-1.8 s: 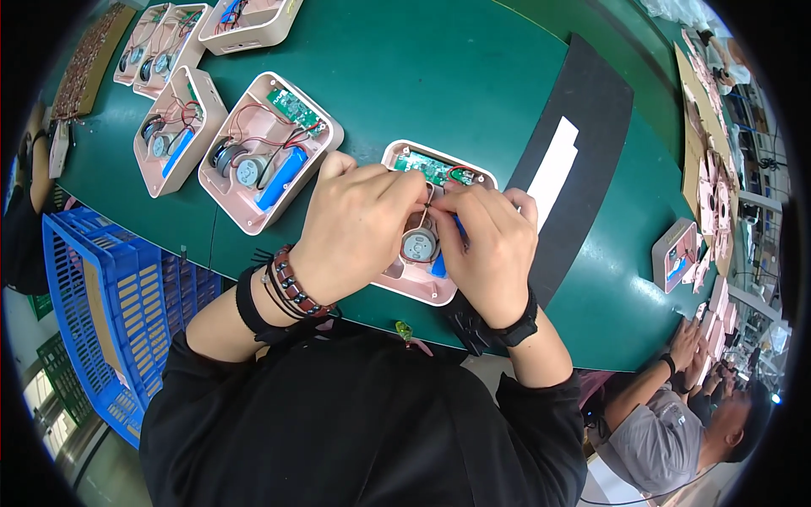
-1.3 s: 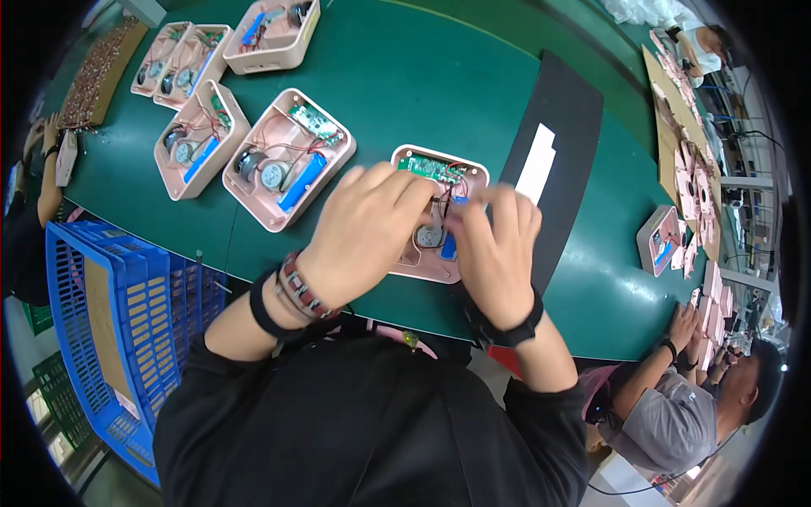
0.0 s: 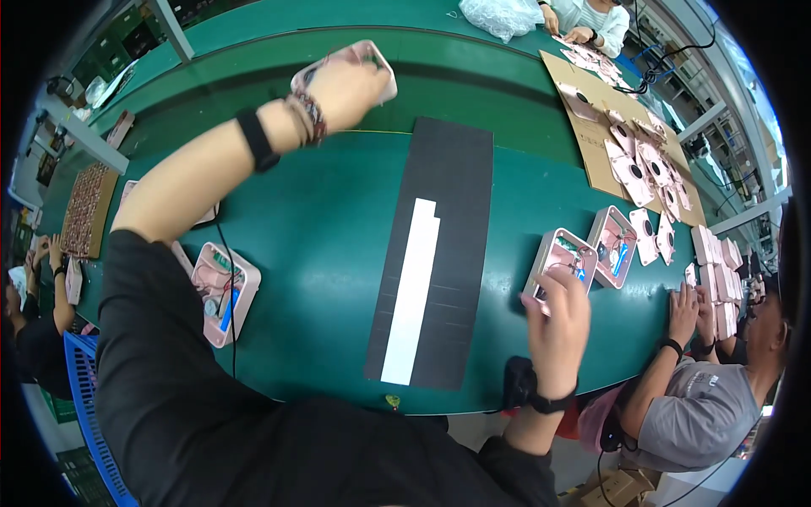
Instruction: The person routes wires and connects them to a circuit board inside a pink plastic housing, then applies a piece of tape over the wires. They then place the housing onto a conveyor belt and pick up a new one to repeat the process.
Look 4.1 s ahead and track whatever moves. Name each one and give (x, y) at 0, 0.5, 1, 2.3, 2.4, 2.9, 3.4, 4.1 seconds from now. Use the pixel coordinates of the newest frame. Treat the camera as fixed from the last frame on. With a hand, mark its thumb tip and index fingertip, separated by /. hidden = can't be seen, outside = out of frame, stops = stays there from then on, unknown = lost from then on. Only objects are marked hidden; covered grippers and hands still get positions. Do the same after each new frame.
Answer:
pink housing with electronics: (345, 76) (291, 324) (317, 327) (328, 339) (328, 339) (328, 339) (328, 339) (335, 337)
black tape strip: hidden (446, 199) (454, 203) (345, 385) (344, 390) (351, 420) (341, 404) (340, 291)
left hand: (360, 92)/(374, 81) (333, 355)/(328, 339) (327, 358)/(318, 319) (344, 411)/(334, 393) (342, 414)/(333, 400) (343, 431)/(339, 421) (314, 365)/(307, 349) (333, 340)/(328, 333)
right hand: (528, 296)/(541, 273) (446, 207)/(450, 203) (460, 199)/(463, 197) (342, 388)/(331, 370) (343, 399)/(336, 375) (353, 426)/(342, 412) (342, 406)/(328, 392) (359, 337)/(330, 299)

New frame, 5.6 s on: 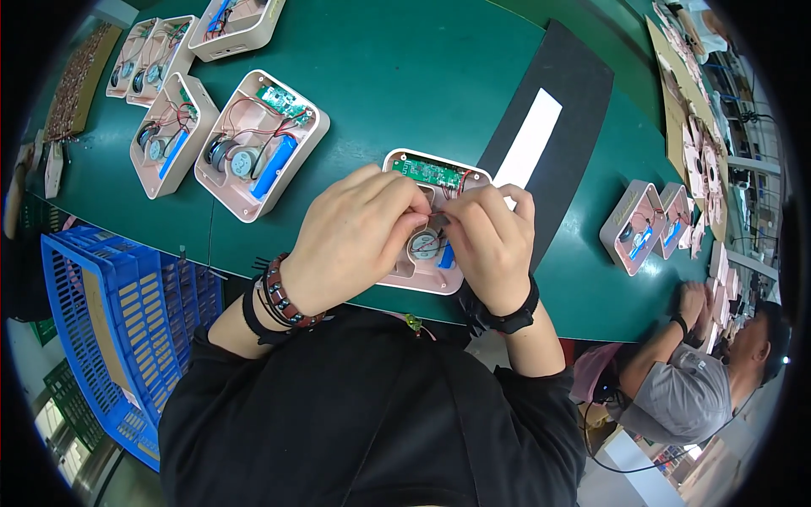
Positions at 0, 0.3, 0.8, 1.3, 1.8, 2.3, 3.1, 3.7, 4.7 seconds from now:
black tape strip: (435, 218) (438, 222) (434, 225) (440, 222) (436, 208) (437, 220) (432, 222) (429, 216) (432, 199)
left hand: (415, 218)/(406, 211) (423, 217)/(412, 211) (421, 222)/(425, 213) (424, 220)/(422, 219) (424, 210)/(413, 210) (432, 220)/(418, 215) (416, 221)/(413, 220) (412, 217)/(406, 216) (412, 204)/(413, 201)
right hand: (449, 215)/(451, 207) (449, 227)/(445, 221) (445, 233)/(443, 229) (442, 216)/(453, 212) (438, 216)/(448, 202) (436, 217)/(448, 210) (444, 228)/(442, 218) (434, 221)/(444, 213) (444, 206)/(443, 196)

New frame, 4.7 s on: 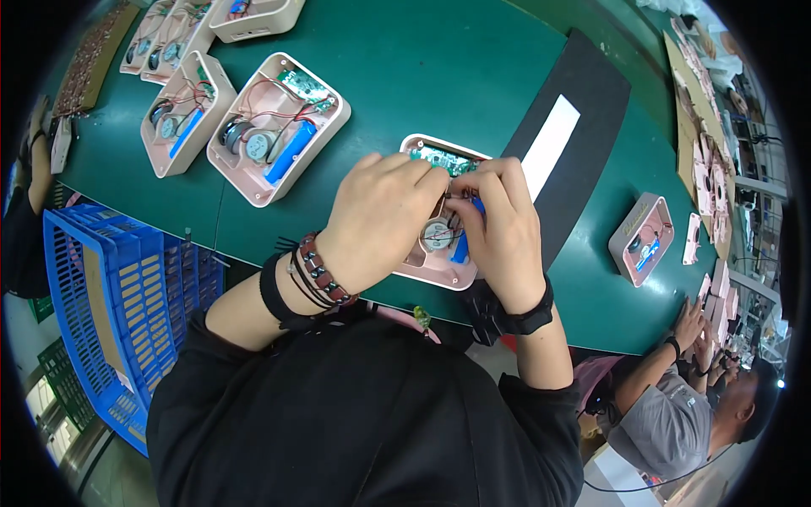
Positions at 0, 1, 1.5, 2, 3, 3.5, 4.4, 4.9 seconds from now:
pink housing with electronics: (446, 212) (439, 217) (513, 208) (645, 219) (671, 234) stops
pink housing with electronics: hidden hidden (689, 63) (603, 18) (419, 161) (437, 158) stops
pink housing with electronics: (186, 113) (186, 113) (186, 113) (186, 113) (186, 113) (186, 113) (197, 134) (136, 174)
pink housing with electronics: (256, 14) (256, 14) (256, 14) (256, 14) (256, 14) (261, 7) (229, 31) (210, 32)
left hand: (426, 200)/(428, 197) (420, 194)/(424, 190) (453, 77)/(459, 37) (578, 15)/(579, 14) (312, 107)/(303, 74) (94, 79)/(96, 82) (170, 146)/(168, 152) (153, 179)/(122, 165)
right hand: (458, 204)/(458, 194) (464, 200)/(464, 195) (478, 256)/(490, 254) (604, 248)/(614, 249) (463, 174)/(433, 147) (317, 33)/(295, 2) (267, 47)/(258, 39) (378, 123)/(318, 85)

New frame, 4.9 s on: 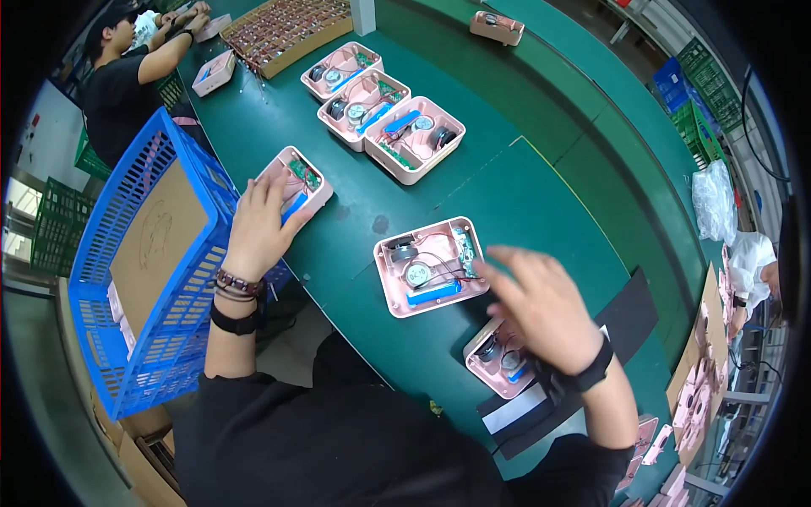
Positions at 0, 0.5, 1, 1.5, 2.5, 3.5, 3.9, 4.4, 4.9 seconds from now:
pink housing with electronics: (497, 28) (497, 28) (497, 28) (497, 28) (589, 117) (357, 200) stops
pink housing with electronics: (431, 266) (420, 253) (342, 210) (340, 153) (317, 152) stops
pink housing with electronics: (289, 191) (285, 111) stops
black foam tape sheet with white backing: (577, 365) (577, 365) (577, 365) (577, 365) (577, 365) (560, 382) (564, 376) (562, 366) (563, 366)
left hand: (293, 203)/(275, 166) (320, 117)/(294, 78) (337, 256)/(345, 206) (353, 131)/(364, 83) (573, 122)/(584, 111) (478, 347)/(499, 334) (489, 402)/(521, 386) (486, 398)/(504, 391) (487, 400)/(502, 392)
right hand: (496, 306)/(481, 263) (431, 322)/(413, 276) (528, 273)/(525, 240) (577, 388)/(583, 377) (583, 363)/(578, 359) (491, 420)/(517, 394) (560, 368)/(569, 355) (564, 328)/(568, 325) (570, 325)/(574, 326)

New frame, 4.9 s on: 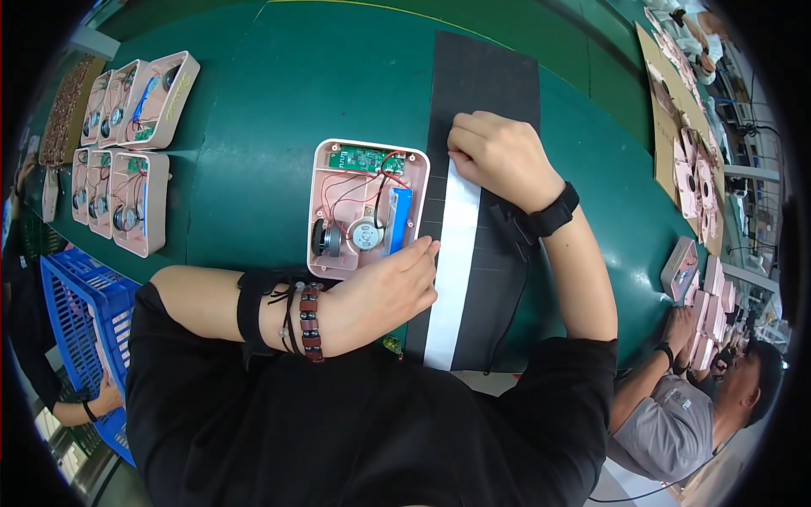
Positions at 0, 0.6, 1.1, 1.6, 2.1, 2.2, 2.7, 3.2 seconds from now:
black tape strip: (459, 160) (442, 287) (413, 306) (388, 127) (421, 138) (416, 136) (337, 200) (427, 146)
left hand: (403, 292)/(421, 272) (408, 332)/(420, 302) (382, 316)/(397, 301) (346, 176)/(349, 150) (352, 195)/(341, 170) (345, 206)/(333, 177) (335, 178)/(334, 163) (363, 208)/(354, 201)
right hand: (461, 147)/(466, 145) (438, 303)/(438, 299) (414, 314)/(417, 305) (398, 213)/(378, 150) (403, 203)/(393, 139) (399, 194)/(391, 132) (384, 211)/(332, 193) (396, 213)/(387, 161)

